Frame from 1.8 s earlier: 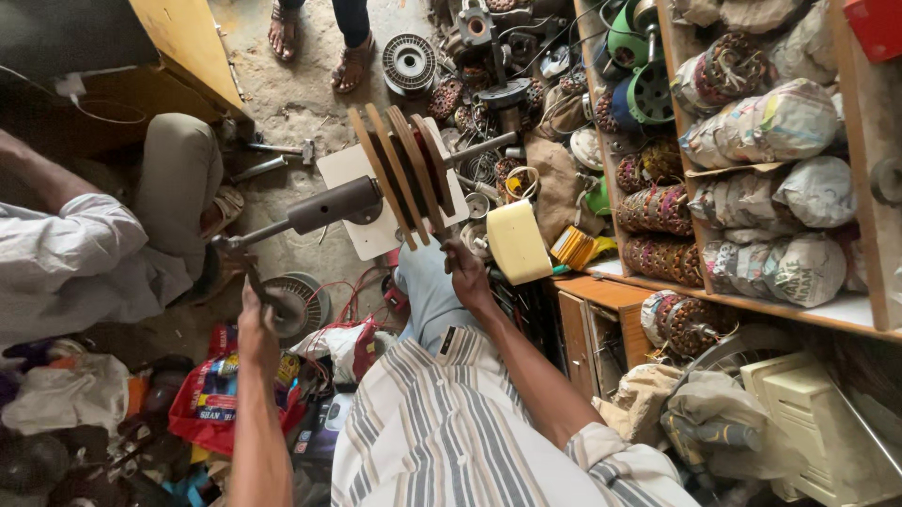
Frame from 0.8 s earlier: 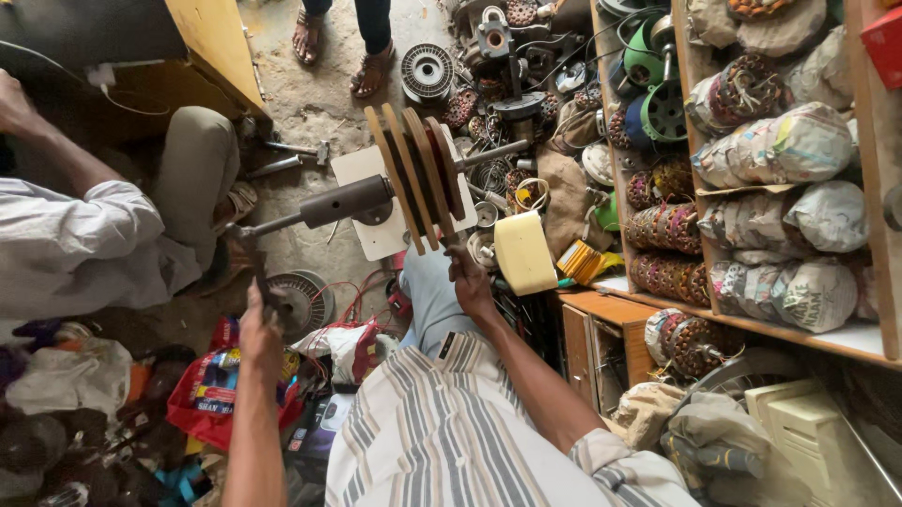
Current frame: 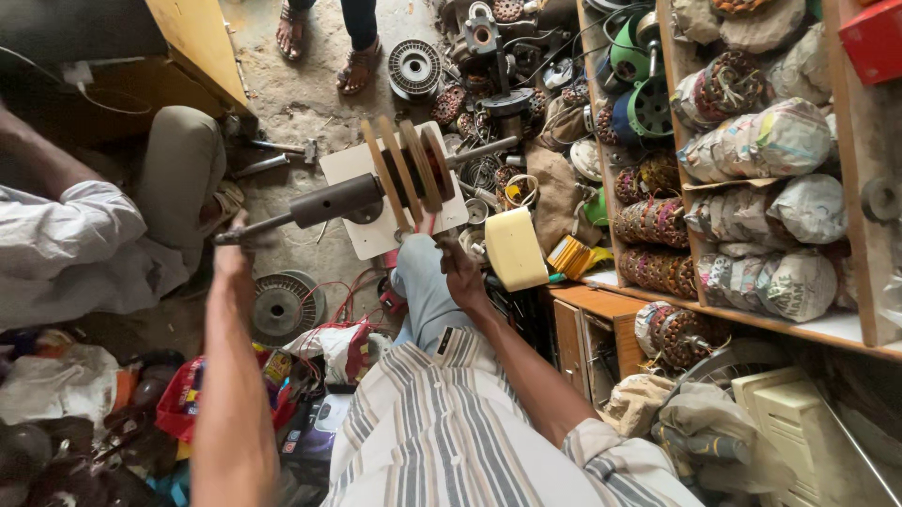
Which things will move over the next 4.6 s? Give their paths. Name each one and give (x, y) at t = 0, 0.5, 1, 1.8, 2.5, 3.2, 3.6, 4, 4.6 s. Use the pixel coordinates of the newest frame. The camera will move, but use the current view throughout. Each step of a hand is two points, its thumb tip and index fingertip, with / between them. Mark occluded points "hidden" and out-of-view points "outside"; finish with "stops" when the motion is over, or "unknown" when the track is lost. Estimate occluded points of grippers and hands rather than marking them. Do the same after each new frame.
hand-cranked coil winder with wooden plates: (404, 172) (404, 174) (401, 162) (397, 168) (402, 158) (409, 155) (402, 157) (400, 151) (408, 172)
left hand: (235, 215)/(252, 209) (170, 271)/(179, 246) (222, 230)/(236, 216) (175, 196)/(211, 178) (142, 220)/(169, 201) (230, 285)/(247, 276) (168, 180)/(159, 159) (234, 265)/(240, 246) (211, 201)/(228, 186)
right hand: (448, 253)/(439, 247) (446, 249)/(438, 244) (443, 247)/(434, 243) (447, 247)/(441, 242) (453, 241)/(446, 238) (460, 232)/(452, 224) (459, 237)/(450, 230) (457, 233)/(451, 227) (450, 239)/(444, 231)

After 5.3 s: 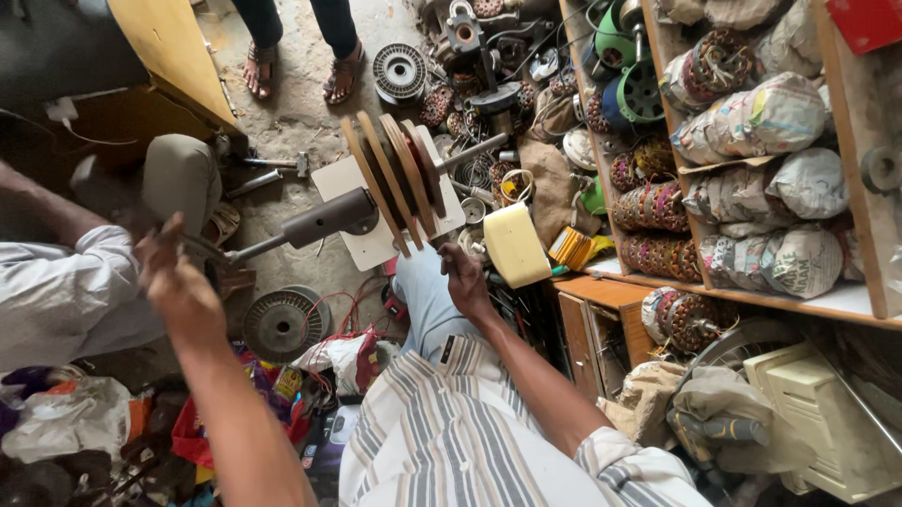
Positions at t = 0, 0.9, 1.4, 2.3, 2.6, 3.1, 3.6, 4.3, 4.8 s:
left hand: (157, 243)/(179, 227) (132, 234)/(140, 207) (217, 322)/(213, 295) (247, 324)/(252, 311) (134, 290)/(136, 259) (246, 288)/(268, 282) (128, 263)/(135, 227) (184, 342)/(202, 320) (219, 250)/(221, 236)
right hand: (446, 254)/(441, 249) (445, 254)/(440, 250) (444, 260)/(438, 258) (451, 268)/(443, 267) (454, 275)/(445, 272) (457, 279)/(449, 277) (456, 277)/(450, 274) (459, 288)/(445, 276) (454, 272)/(438, 260)

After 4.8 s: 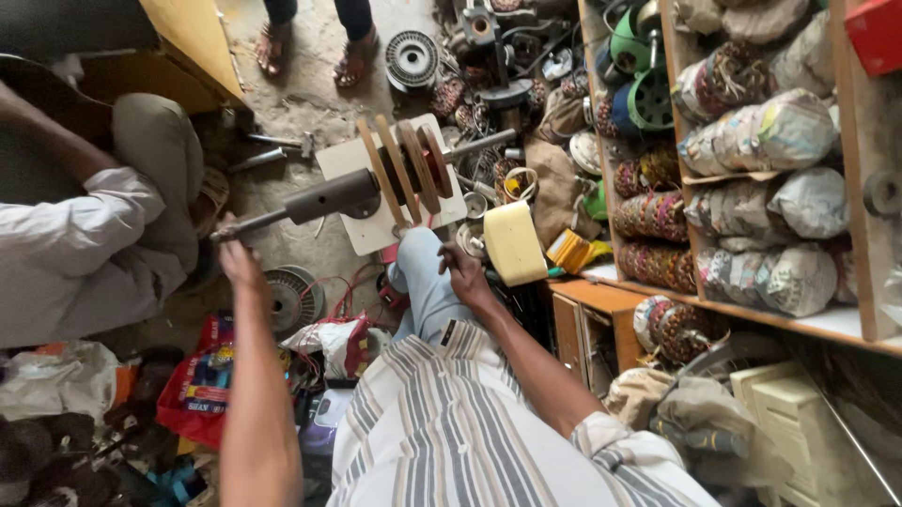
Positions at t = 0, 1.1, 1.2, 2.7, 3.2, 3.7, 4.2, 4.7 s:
left hand: (226, 225)/(228, 213) (232, 280)/(227, 260) (221, 308)/(201, 279) (195, 204)/(223, 189) (230, 336)/(228, 307) (196, 190)/(213, 178) (198, 294)/(195, 272) (233, 235)/(251, 222)

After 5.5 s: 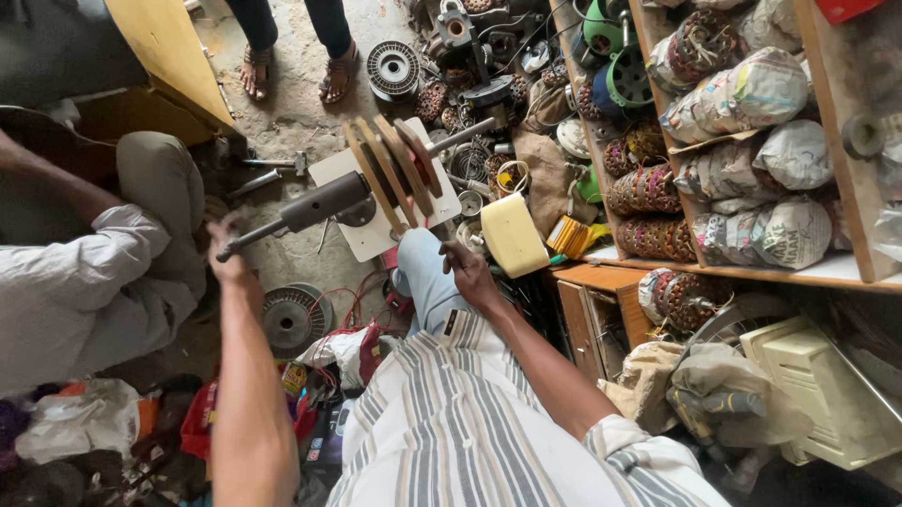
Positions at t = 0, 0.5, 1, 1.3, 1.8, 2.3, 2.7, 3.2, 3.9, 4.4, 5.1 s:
hand-cranked coil winder with wooden plates: (392, 169) (387, 172) (391, 169) (382, 154) (386, 160) (390, 164) (390, 159) (387, 174) (380, 156) (387, 167) (369, 178)
left hand: (210, 219)/(233, 226) (153, 289)/(166, 270) (208, 233)/(236, 224) (186, 234)/(226, 231) (397, 192)/(406, 149) (395, 161)/(416, 168) (384, 149)/(401, 158) (232, 194)/(259, 203) (263, 311)/(285, 311) (265, 323)/(292, 325) (141, 307)/(124, 279)
right hand: (454, 260)/(443, 254) (458, 268)/(447, 260) (459, 262)/(448, 257) (454, 275)/(448, 274) (447, 265)/(436, 245) (421, 251)/(410, 226) (436, 235)/(418, 199) (426, 240)/(410, 215) (429, 257)/(414, 228) (436, 265)/(417, 237) (424, 248)/(412, 223)

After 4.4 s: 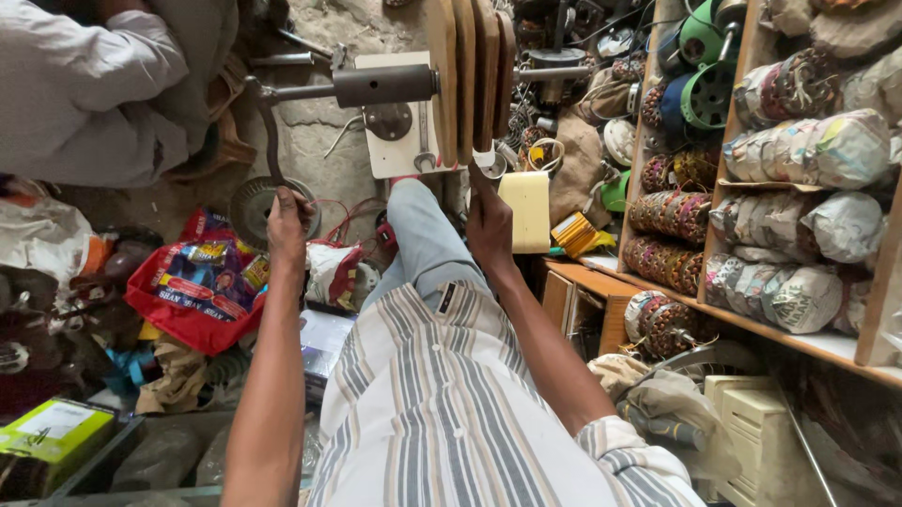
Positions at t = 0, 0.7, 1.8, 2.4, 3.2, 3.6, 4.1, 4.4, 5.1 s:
hand-cranked coil winder with wooden plates: (467, 79) (473, 68) (454, 75) (456, 68) (472, 61) (458, 95) (479, 68) (453, 79) (480, 65)
left hand: (281, 191)/(304, 206) (178, 104)/(169, 64) (263, 186)/(278, 176) (208, 23)/(220, 7) (151, 77)/(136, 41) (250, 57)/(263, 65) (176, 133)/(143, 86) (231, 26)/(220, 11) (201, 89)/(191, 50)
right hand: (479, 198)/(475, 161) (479, 174)/(478, 143) (472, 178)/(466, 178) (472, 179)/(465, 173) (465, 185)/(460, 181) (475, 182)/(467, 178) (476, 179)/(468, 174) (474, 179)/(466, 178) (467, 190)/(460, 187)

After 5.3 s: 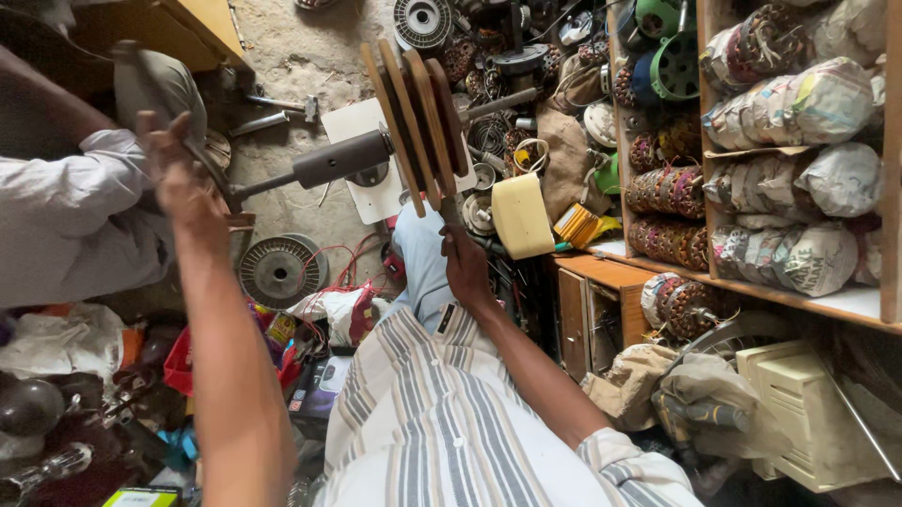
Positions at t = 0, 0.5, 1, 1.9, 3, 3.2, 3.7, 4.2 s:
hand-cranked coil winder with wooden plates: (414, 124) (417, 140) (414, 132) (411, 134) (421, 146) (415, 130) (408, 124) (410, 136)
left hand: (158, 147)/(155, 121) (223, 262)/(226, 238) (195, 148)/(187, 126) (175, 154)/(202, 145) (203, 175)/(226, 166) (245, 252)/(249, 235) (147, 150)/(132, 123) (215, 259)/(216, 238)

